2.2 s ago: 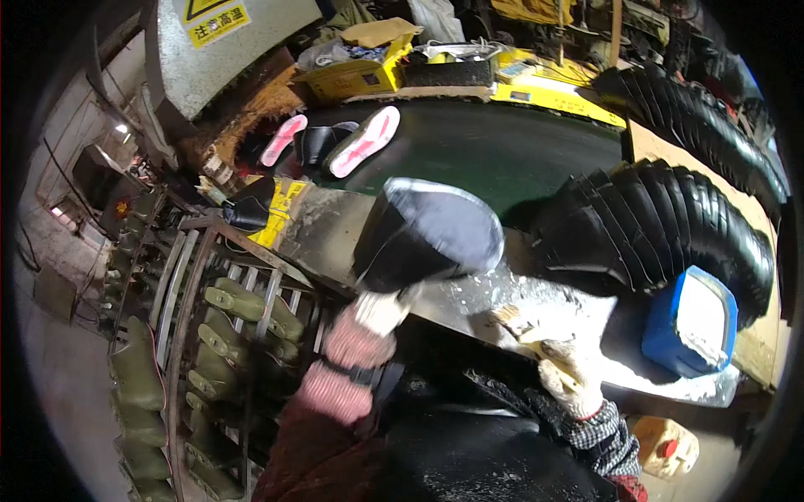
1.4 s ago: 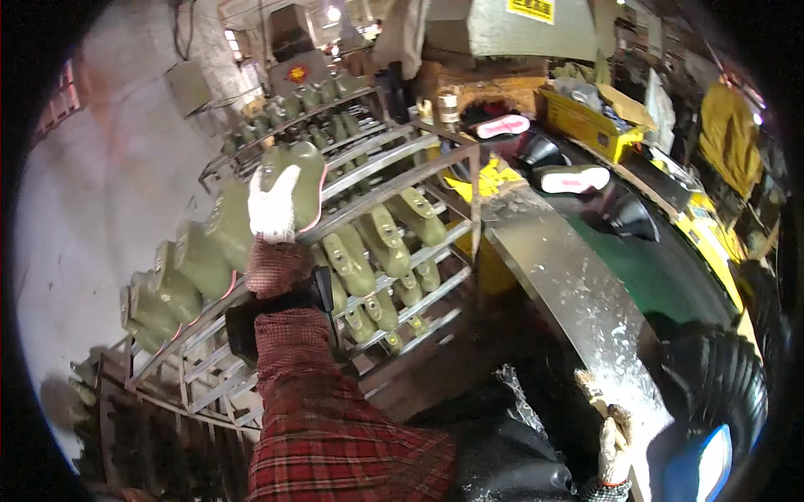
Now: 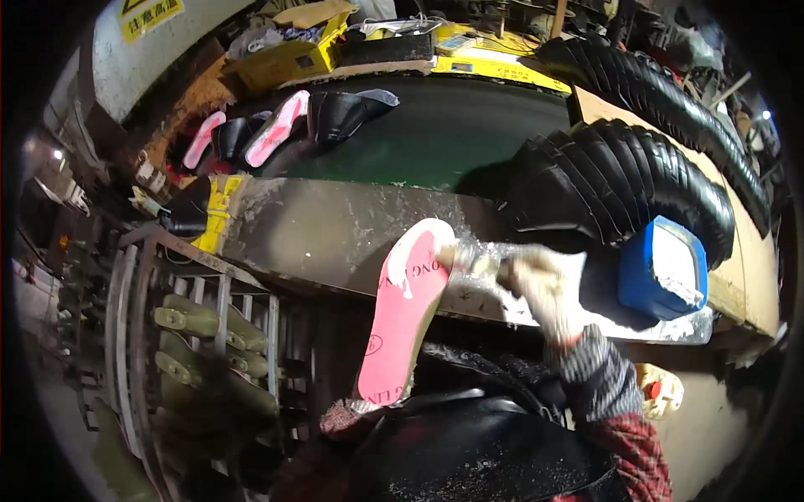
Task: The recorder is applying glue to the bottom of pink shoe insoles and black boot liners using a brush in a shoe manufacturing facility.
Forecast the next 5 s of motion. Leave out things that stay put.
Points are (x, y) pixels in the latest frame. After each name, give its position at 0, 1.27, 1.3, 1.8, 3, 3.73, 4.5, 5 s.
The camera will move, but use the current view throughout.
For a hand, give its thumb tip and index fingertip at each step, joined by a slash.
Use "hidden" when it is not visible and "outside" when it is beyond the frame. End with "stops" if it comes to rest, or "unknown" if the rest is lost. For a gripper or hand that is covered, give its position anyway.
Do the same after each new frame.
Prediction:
wooden-handled glue brush: (490, 264) (484, 281) (476, 290) (511, 323) (489, 240) (407, 329) (539, 256) (595, 385)
green shoe last with pink insole: (404, 311) (405, 300) (403, 300) (347, 233) (204, 210) stops
black fleece-lined boot liner: hidden hidden hidden (478, 226) (408, 287) (454, 238) (396, 262) (256, 182)
left hand: (339, 369)/(368, 366) (368, 309)/(396, 306) (365, 308)/(393, 304) (321, 275)/(340, 268) (328, 311)/(336, 302) (423, 314)/(428, 314) (388, 303)/(396, 288) (506, 227)/(516, 223)
right hand: (493, 262)/(487, 261) (519, 301)/(509, 280) (508, 317)/(498, 297) (527, 351)/(525, 325) (516, 259)/(515, 235) (416, 351)/(408, 320) (567, 282)/(566, 271) (601, 400)/(607, 390)

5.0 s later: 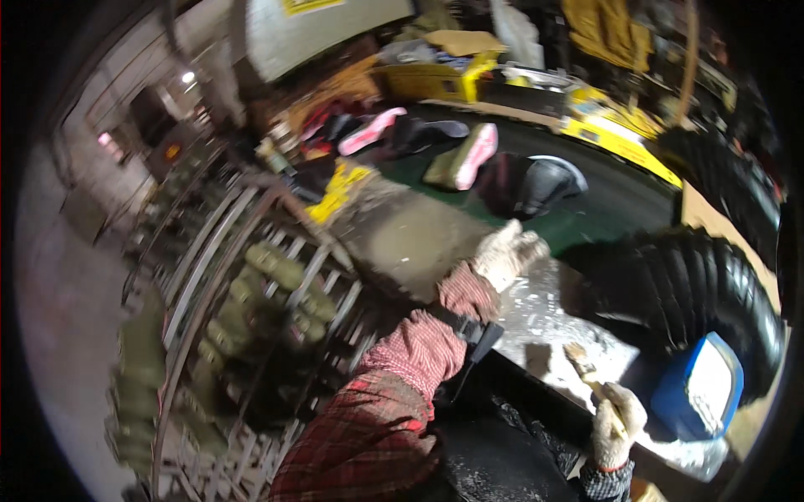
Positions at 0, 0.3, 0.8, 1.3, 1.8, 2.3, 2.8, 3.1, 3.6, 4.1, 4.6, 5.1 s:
wooden-handled glue brush: (597, 387) (629, 405) (620, 399) (577, 208) (375, 292) (336, 283) (365, 354) (363, 355) (331, 296) (574, 205) (598, 215) (310, 220)
green shoe last with pink insole: (141, 341) (141, 341) (262, 205) (334, 307) (337, 327) (338, 321) (337, 310) (334, 321) (299, 258) (265, 190) stops
black fleece-lined boot liner: hidden hidden hidden hidden hidden hidden hidden hidden (384, 190) (410, 181) (281, 269) (274, 308)
left hand: (510, 229)/(520, 225) (303, 226)/(300, 209) (236, 227)/(228, 215) (269, 327)/(288, 310) (304, 362)/(326, 348) (305, 358)/(330, 354) (311, 336)/(342, 329) (308, 334)/(334, 326) (262, 281)/(289, 290) (361, 185)/(379, 186) (224, 314)/(239, 292) (275, 323)/(295, 310)
right hand: (602, 401)/(608, 391) (641, 421)/(645, 410) (639, 403)/(640, 393) (588, 188)/(590, 191) (395, 283)/(391, 269) (357, 263)/(356, 264) (389, 347)/(376, 335) (394, 347)/(380, 331) (372, 326)/(346, 308) (592, 230)/(592, 213) (611, 218)/(611, 214) (331, 235)/(328, 215)

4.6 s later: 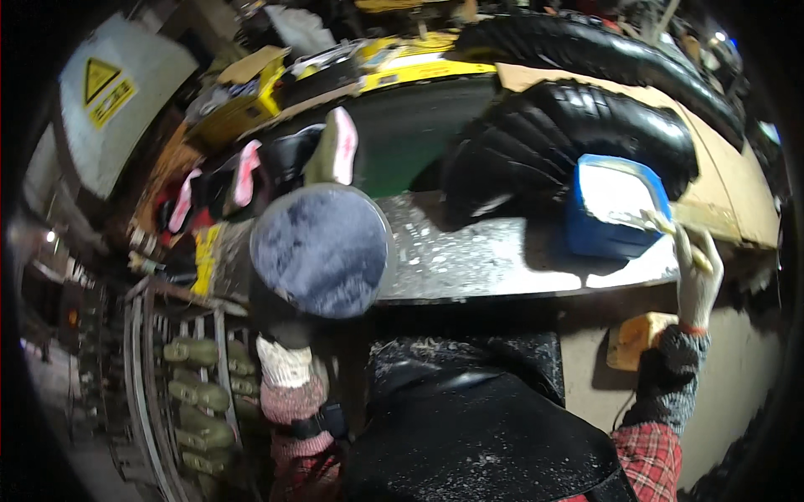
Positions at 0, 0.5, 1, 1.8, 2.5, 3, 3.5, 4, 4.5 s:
wooden-handled glue brush: (666, 227) (350, 207) (361, 207) (498, 213) (484, 277) (406, 315) (445, 308) (461, 311) (444, 310)
black fleece-lined boot liner: (318, 257) (304, 294) (316, 288) (340, 290) (348, 152) (312, 154) stops
green shoe last with pink insole: hidden hidden hidden hidden hidden hidden hidden (140, 500) (107, 450)
left hand: (258, 297)/(275, 273) (313, 303)/(335, 290) (327, 308)/(348, 297) (320, 319)/(332, 303) (345, 197)/(344, 185) outside unknown
right hand: (679, 234)/(679, 229) (373, 227)/(371, 203) (366, 220)/(369, 204) (508, 227)/(506, 210) (507, 279)/(505, 273) (432, 319)/(424, 295) (467, 311)/(459, 299) (485, 308)/(480, 302) (467, 307)/(464, 297)

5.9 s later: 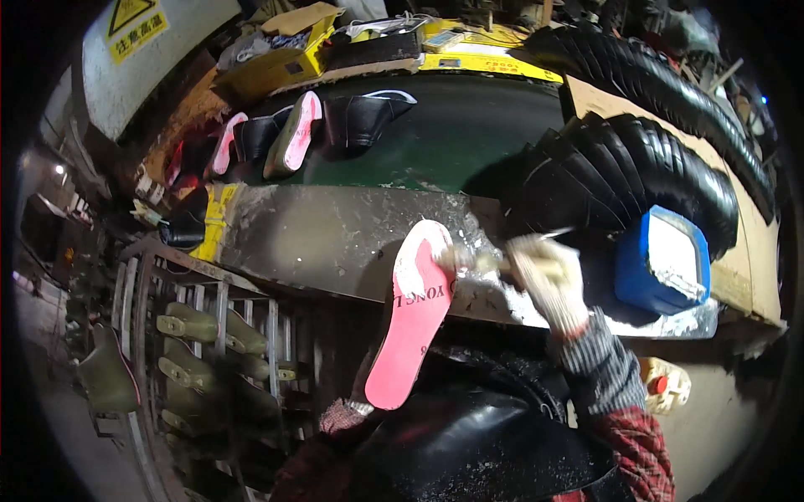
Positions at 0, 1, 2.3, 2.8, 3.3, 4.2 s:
wooden-handled glue brush: (490, 262) (459, 359) (545, 290) (709, 275) (692, 313) (376, 265)
green shoe last with pink insole: (410, 314) (428, 303) (373, 170) (355, 134) stops
black fleece-lined boot liner: hidden hidden (563, 207) (576, 219) (328, 316) (411, 289)
left hand: (384, 327)/(415, 322) (378, 319)/(415, 314) (351, 199)/(374, 194) (497, 180)/(505, 184) (302, 346)/(332, 338) (357, 304)/(373, 291)
right hand: (502, 261)/(496, 254) (504, 343)/(496, 326) (553, 320)/(554, 289) (718, 273)/(718, 272) (706, 321)/(708, 314) (365, 288)/(375, 253)

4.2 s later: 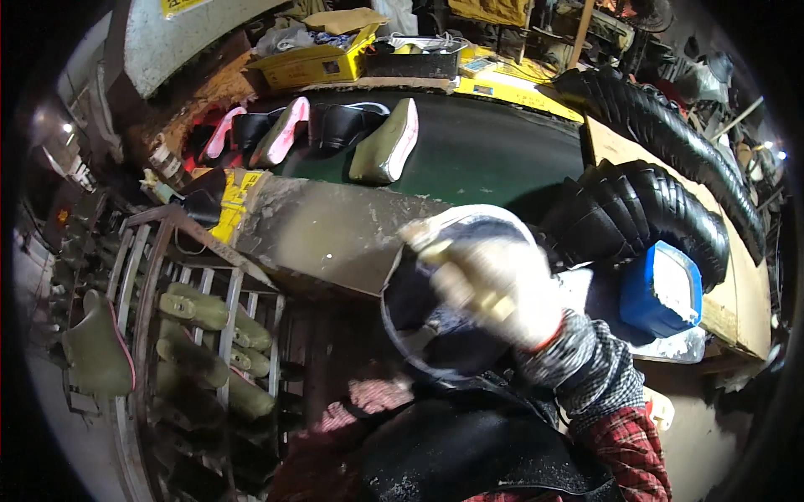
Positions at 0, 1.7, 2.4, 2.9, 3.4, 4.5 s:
wooden-handled glue brush: (450, 266) (538, 319) (707, 276) (705, 319) (532, 265) (520, 326)
black fleece-lined boot liner: (459, 295) (387, 126) stops
green shoe last with pink insole: (98, 348) (98, 348) (291, 277) (434, 306) (432, 322) (451, 327)
left hand: (388, 307)/(403, 297) (280, 266)/(287, 237) (194, 343)/(221, 299) (376, 348)/(410, 347) (393, 347)/(424, 351) (404, 349)/(433, 340)
right hand: (440, 286)/(447, 255) (558, 335)/(561, 320) (710, 312)/(706, 302) (715, 317)/(711, 317) (533, 278)/(527, 274) (552, 322)/(543, 313)

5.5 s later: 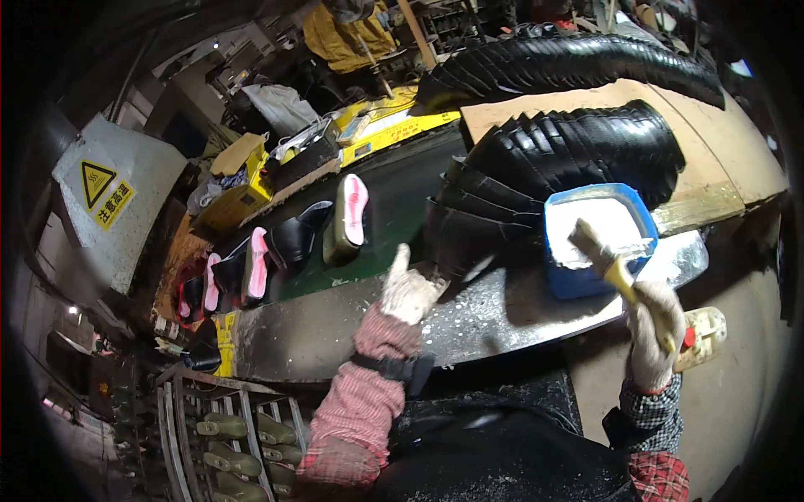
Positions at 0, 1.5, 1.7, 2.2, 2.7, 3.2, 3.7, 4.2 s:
wooden-handled glue brush: (616, 272) (357, 303) (299, 432) (456, 362) (485, 341) (448, 349) (389, 401) (559, 240)
black fleece-lined boot liner: (455, 245) (381, 358) (373, 323) (368, 348) (361, 296) (342, 230) stops
left hand: (405, 244)/(435, 240) (354, 381)/(368, 368) (363, 373)/(378, 358) (358, 405)/(350, 382) (376, 341)/(369, 316) (242, 434)/(236, 432) unknown
right hand: (635, 305)/(641, 283) (357, 317)/(364, 304) (307, 443)/(295, 425) (476, 365)/(472, 356) (503, 343)/(501, 341) (473, 349)/(469, 332) (403, 395)/(399, 387) (589, 248)/(585, 236)

